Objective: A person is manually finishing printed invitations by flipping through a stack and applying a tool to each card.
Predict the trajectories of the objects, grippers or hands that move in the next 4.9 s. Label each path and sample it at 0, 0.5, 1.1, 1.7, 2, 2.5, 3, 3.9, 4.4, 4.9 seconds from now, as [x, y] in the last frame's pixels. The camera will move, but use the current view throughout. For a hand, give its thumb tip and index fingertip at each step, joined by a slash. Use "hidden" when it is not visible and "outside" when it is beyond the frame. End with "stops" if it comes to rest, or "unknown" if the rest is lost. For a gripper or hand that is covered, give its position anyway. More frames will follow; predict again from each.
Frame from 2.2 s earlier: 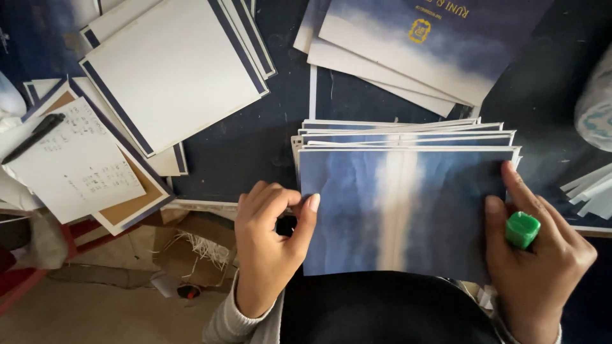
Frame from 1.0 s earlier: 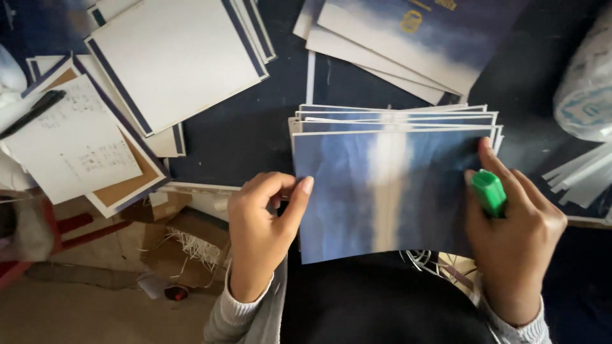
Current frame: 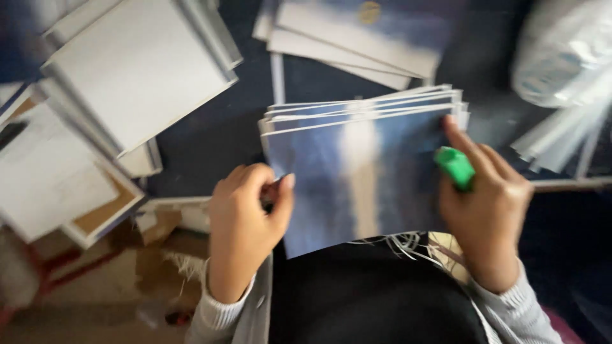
green utility knife: [455, 168] [443, 169] [455, 158] [429, 143] [424, 182] [591, 327] [467, 211] [448, 193] [464, 188] [463, 189]
blue gatefold invitation card: [361, 180] [356, 176] [362, 175] [384, 215] [356, 185] [389, 212] [360, 196] [352, 182] [365, 184] [364, 185]
left hand: [288, 177]/[270, 201] [289, 179]/[270, 201] [292, 178]/[270, 198] [335, 218]/[329, 182] [297, 172]/[300, 186] [296, 204]/[310, 195] [275, 197]/[271, 213] [271, 181]/[268, 197] [275, 171]/[271, 192] [271, 170]/[270, 192]
right hand: [452, 163]/[449, 122] [454, 176]/[448, 120] [451, 156]/[449, 118] [431, 163]/[447, 120] [442, 156]/[447, 133] [514, 223]/[552, 196] [455, 173]/[466, 145] [440, 157]/[447, 131] [444, 156]/[451, 133] [441, 156]/[451, 136]

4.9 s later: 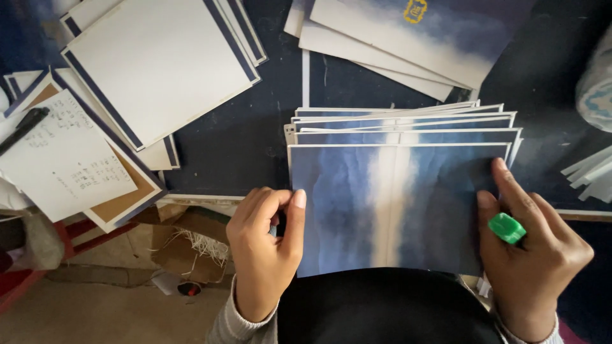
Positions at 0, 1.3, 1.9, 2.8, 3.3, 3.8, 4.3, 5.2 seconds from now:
green utility knife: [507, 228] [497, 218] [540, 212] [527, 220] [475, 112] [287, 153] [395, 280] [365, 208]
blue gatefold invitation card: [394, 208] [392, 202] [384, 201] [388, 200] [388, 205] [389, 213] [393, 215] [362, 197]
left hand: [298, 193]/[295, 215] [304, 192]/[296, 216] [303, 186]/[294, 205] [300, 183]/[289, 207] [309, 182]/[281, 210] [228, 218]/[246, 230] [360, 286]/[307, 202] [317, 237]/[298, 224]
right hand: [485, 186]/[501, 167] [486, 183]/[496, 162] [485, 205]/[512, 164] [497, 249]/[528, 212] [492, 130]/[479, 114] [320, 157]/[282, 153] [398, 288]/[409, 281] [417, 256]/[391, 213]

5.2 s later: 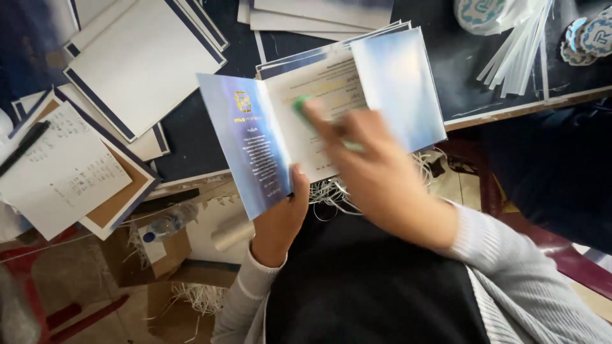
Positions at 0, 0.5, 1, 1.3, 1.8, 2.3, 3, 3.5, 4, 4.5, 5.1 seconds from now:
green utility knife: [327, 124] [367, 49] [590, 28] [515, 47] [324, 132] [513, 127] [382, 112] [406, 107] [330, 197] [454, 143] [478, 159]
blue gatefold invitation card: [320, 110] [374, 106] [380, 105] [371, 101] [369, 90] [378, 111] hidden hidden hidden hidden hidden
blue gatefold invitation card: [145, 67] [145, 67] [145, 67] [145, 67] [145, 67] [145, 67] [145, 67] [65, 61] [351, 41] [398, 97] [31, 102]
navy hard cover with brown back: [323, 10] [323, 10] [323, 10] [323, 10] outside outside [344, 107] [337, 121] stops
white tape backing strips: hidden hidden hidden hidden hidden hidden hidden hidden hidden [372, 156] [334, 131]
left hand: [297, 166]/[277, 155] [340, 192]/[307, 113] [350, 77]/[322, 23] [341, 82]/outside [308, 13]/outside [354, 22]/outside [190, 87]/[139, 93] [69, 124]/[46, 96] [315, 137]/[305, 145] [358, 198]/[338, 165] outside
right hand: [380, 151]/[349, 123] [384, 97]/[376, 71] [572, 66]/[573, 49] [529, 44]/[504, 28] [343, 138]/[319, 120] [475, 115]/[481, 108] [370, 127]/[379, 107] [374, 117]/[393, 104] [341, 153]/[342, 152] [399, 209]/[408, 187] [440, 184]/[448, 181]

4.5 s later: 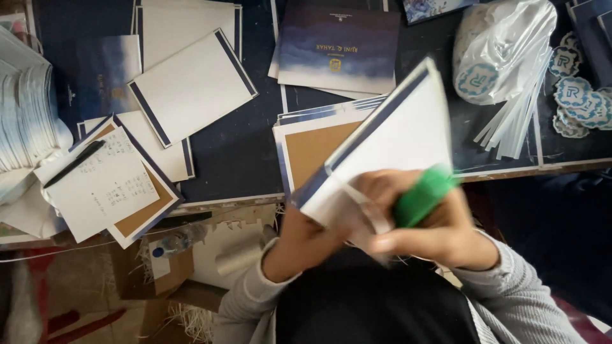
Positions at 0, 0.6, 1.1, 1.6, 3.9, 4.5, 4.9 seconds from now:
green utility knife: [424, 196] [468, 211] [436, 228] [468, 259] hidden [451, 166] [434, 153]
blue gatefold invitation card: [387, 153] [96, 131] [93, 235] [187, 177] [415, 184] [356, 129] [355, 117]
white tape backing strips: [359, 199] [340, 171] [345, 230] hidden hidden hidden hidden
left hand: [352, 234]/[337, 203] [64, 174]/[34, 182] [24, 191]/[15, 198] [81, 111]/[86, 131] [279, 211]/[328, 191] [287, 160]/[281, 180] [287, 153]/[280, 171]
right hand: [375, 245]/[388, 228] [432, 230]/[440, 228] [441, 241]/[448, 237] [454, 281]/[448, 264] [585, 210]/[570, 194] [421, 148]/[431, 125] [414, 137]/[421, 115]

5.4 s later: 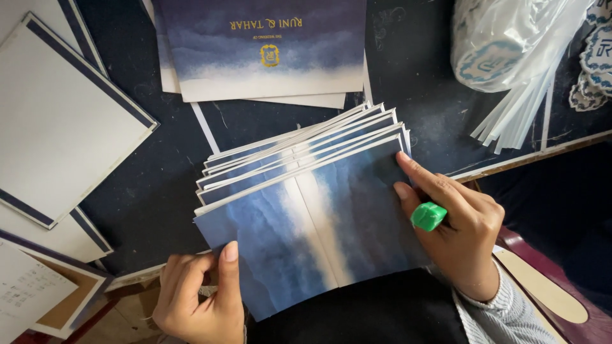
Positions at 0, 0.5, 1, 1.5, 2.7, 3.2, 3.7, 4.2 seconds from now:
green utility knife: [428, 216] [427, 212] [443, 195] [432, 193] [463, 194] [458, 216] [429, 226] [382, 120]
blue gatefold invitation card: [316, 227] [317, 225] [321, 228] [318, 222] [315, 227] [310, 220] [311, 212] [317, 218]
left hand: [231, 241]/[229, 259] [232, 239]/[229, 262] [233, 236]/[222, 273] [243, 231]/[224, 265] [278, 255]/[219, 251] [275, 252]/[219, 247] [278, 251]/[218, 250] [285, 266]/[214, 272]
right hand: [400, 181]/[405, 160] [399, 182]/[404, 160] [408, 167]/[415, 147] [404, 173]/[407, 151] [410, 213]/[414, 185] [409, 235]/[422, 234] [441, 234]/[444, 209] [418, 128]/[382, 120]

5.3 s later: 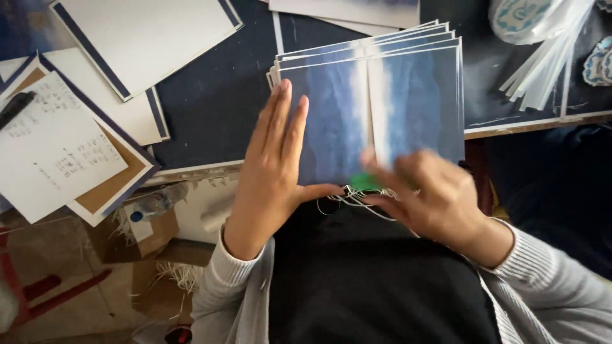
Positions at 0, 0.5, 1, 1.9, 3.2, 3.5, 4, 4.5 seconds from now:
green utility knife: [373, 181] [496, 169] [346, 128] [599, 65] [381, 97] [608, 128] [524, 106] [458, 142]
blue gatefold invitation card: [369, 119] [388, 115] [399, 94] [397, 90] [406, 88] [441, 140] hidden hidden
blue gatefold invitation card: [146, 29] [146, 29] [146, 29] [146, 29] [146, 29] [146, 29] [146, 29] outside
navy hard cover with brown back: [344, 10] [344, 10] [344, 10] [344, 10] outside [407, 65] [396, 116] [396, 116]
left hand: [345, 194]/[299, 99] [354, 188]/[310, 124] [302, 194]/[261, 181] [312, 156]/[301, 114] outside [393, 96]/[402, 78] [155, 52]/[90, 69] [168, 75]/[191, 103]
right hand: [364, 184]/[367, 160] [482, 148]/[507, 121] [376, 148]/[362, 133] [587, 95]/[586, 97] [405, 114]/[389, 105] outside/[610, 104] [542, 109]/[529, 106] [409, 132]/[431, 112]

